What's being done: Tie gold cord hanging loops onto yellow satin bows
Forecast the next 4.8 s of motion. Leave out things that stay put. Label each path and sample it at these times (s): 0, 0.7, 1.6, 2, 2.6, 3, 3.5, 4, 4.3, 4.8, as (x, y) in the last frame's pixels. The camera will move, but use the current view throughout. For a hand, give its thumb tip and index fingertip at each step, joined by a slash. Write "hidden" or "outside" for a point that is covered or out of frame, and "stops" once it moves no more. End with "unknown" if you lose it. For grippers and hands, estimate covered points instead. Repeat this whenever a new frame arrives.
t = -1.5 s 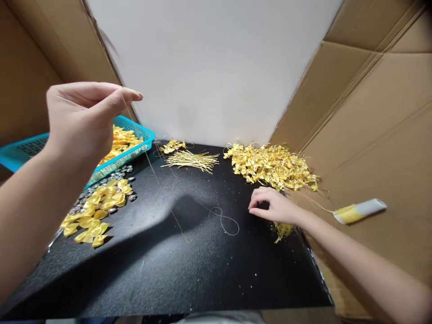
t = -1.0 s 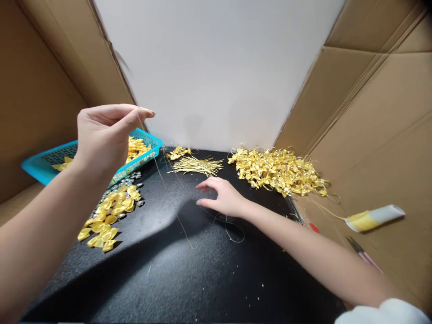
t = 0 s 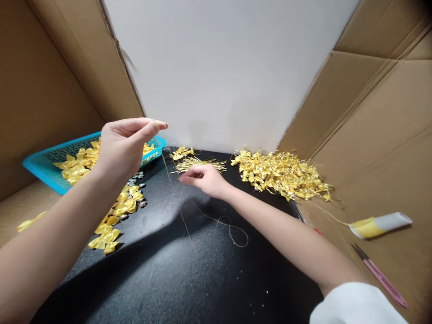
thin gold thread: (180, 184) (192, 191) (195, 184) (174, 182) (168, 175) (181, 198) (164, 213) (178, 200) (176, 197) (170, 182)
left hand: (161, 126)/(162, 125) (163, 127)/(160, 126) (158, 124)/(157, 125) (165, 127)/(164, 129) (166, 125)/(167, 125) (169, 127)/(171, 126) (165, 129)/(166, 128) (171, 130)/(172, 129) (170, 129)/(172, 128) (169, 132)/(171, 131)
right hand: (177, 181)/(178, 182) (206, 206)/(205, 207) (221, 212)/(221, 212) (200, 204)/(200, 200) (160, 185)/(161, 190) (177, 220)/(179, 225) (163, 320)/(168, 310) (208, 268)/(204, 253) (192, 195)/(189, 189) (169, 180)/(165, 183)

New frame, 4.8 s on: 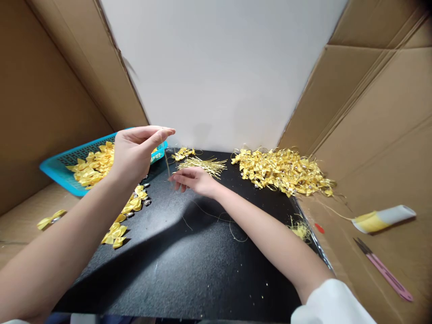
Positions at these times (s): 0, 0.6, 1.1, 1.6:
thin gold thread: (171, 180) (185, 182) (183, 184) (175, 172)
right hand: (171, 179)/(167, 181) (189, 185)/(185, 187) (223, 190)/(221, 192) (164, 186)/(173, 180)

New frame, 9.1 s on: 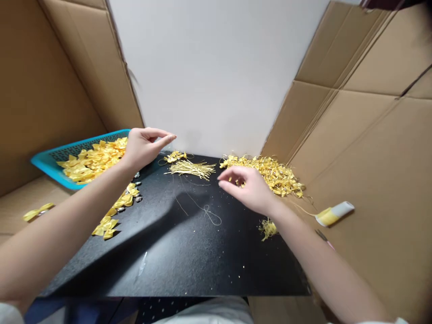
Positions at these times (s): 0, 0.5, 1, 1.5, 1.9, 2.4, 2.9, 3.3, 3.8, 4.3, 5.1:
thin gold thread: (184, 189) (184, 183) (181, 184) (182, 187) (183, 187) (191, 181) (214, 176) (218, 177) (220, 177) (217, 181) (221, 185)
left hand: (176, 139)/(175, 140) (187, 151)/(188, 155) (186, 155)/(171, 158) (189, 154)/(167, 153) (189, 153)/(175, 142) (188, 137)/(182, 124) (207, 195)/(211, 186) (211, 190)/(214, 182) (220, 188)/(218, 191) (211, 201)/(213, 189) (212, 205)/(212, 199)
right hand: (220, 185)/(219, 186) (179, 157)/(183, 145) (185, 154)/(180, 155) (173, 156)/(172, 157) (176, 155)/(180, 157) (195, 130)/(194, 136) (220, 92)/(220, 99) (229, 94)/(228, 100) (238, 95)/(238, 101) (247, 104)/(247, 108) (245, 110)/(246, 114)

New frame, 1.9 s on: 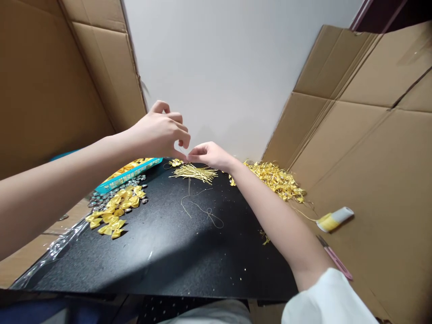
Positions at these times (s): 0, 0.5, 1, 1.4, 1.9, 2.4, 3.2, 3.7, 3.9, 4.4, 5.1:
thin gold thread: (189, 189) (196, 184) (218, 179) (222, 181) (223, 180) (220, 184) (224, 189) (230, 187) (230, 187) (229, 185) (222, 176)
left hand: (196, 158)/(182, 148) (195, 143)/(189, 131) (210, 198)/(214, 190) (214, 194)/(217, 186) (223, 191)/(221, 195) (214, 204)/(216, 192) (214, 208)/(215, 202) (223, 195)/(224, 189) (230, 193)/(231, 190) (230, 191)/(228, 193) (220, 186)/(220, 190)
right hand: (184, 159)/(187, 162) (202, 137)/(200, 142) (225, 103)/(225, 109) (233, 105)/(232, 110) (241, 106)/(241, 111) (249, 114)/(249, 117) (247, 119)/(248, 122) (247, 118)/(248, 122) (247, 119)/(248, 122) (250, 118)/(251, 122) (254, 120)/(255, 123)

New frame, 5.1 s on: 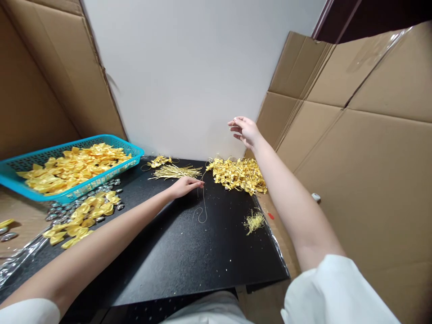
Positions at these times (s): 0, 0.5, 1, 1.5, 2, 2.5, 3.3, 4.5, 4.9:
thin gold thread: (205, 175) (201, 162) (200, 166) (197, 181) (184, 182) (152, 150) (205, 224) (208, 219) (207, 219)
left hand: (204, 185)/(204, 188) (189, 182)/(188, 185) (180, 180)/(177, 185) (171, 222)/(170, 226) (157, 217)/(156, 223) (78, 219)/(81, 219) (158, 253)/(165, 245) (165, 257)/(177, 237) (168, 256)/(180, 235)
right hand: (232, 118)/(234, 121) (234, 120)/(235, 124) (231, 119)/(235, 125) (226, 130)/(230, 134) (194, 95)/(197, 100) (203, 83)/(204, 94) (239, 197)/(241, 198) stops

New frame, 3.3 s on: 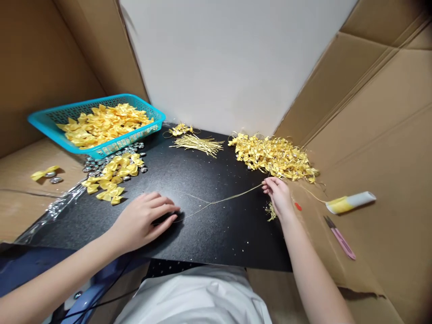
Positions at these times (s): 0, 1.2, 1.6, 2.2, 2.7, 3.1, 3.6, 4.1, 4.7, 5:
thin gold thread: (223, 200) (226, 196) (226, 195) (228, 193) (230, 190) (228, 191) (228, 192) stops
left hand: (176, 219)/(183, 212) (182, 223)/(194, 208) (185, 223)/(197, 206) (191, 211)/(198, 199) (186, 215)/(198, 200) (182, 216)/(193, 201) (165, 220)/(175, 205) (166, 220)/(177, 199) (153, 198)/(148, 194) (159, 222)/(171, 196)
right hand: (264, 178)/(265, 180) (266, 178)/(268, 180) (266, 178)/(268, 181) (266, 179)/(269, 181) (270, 177)/(272, 180) (274, 175)/(277, 180) stops

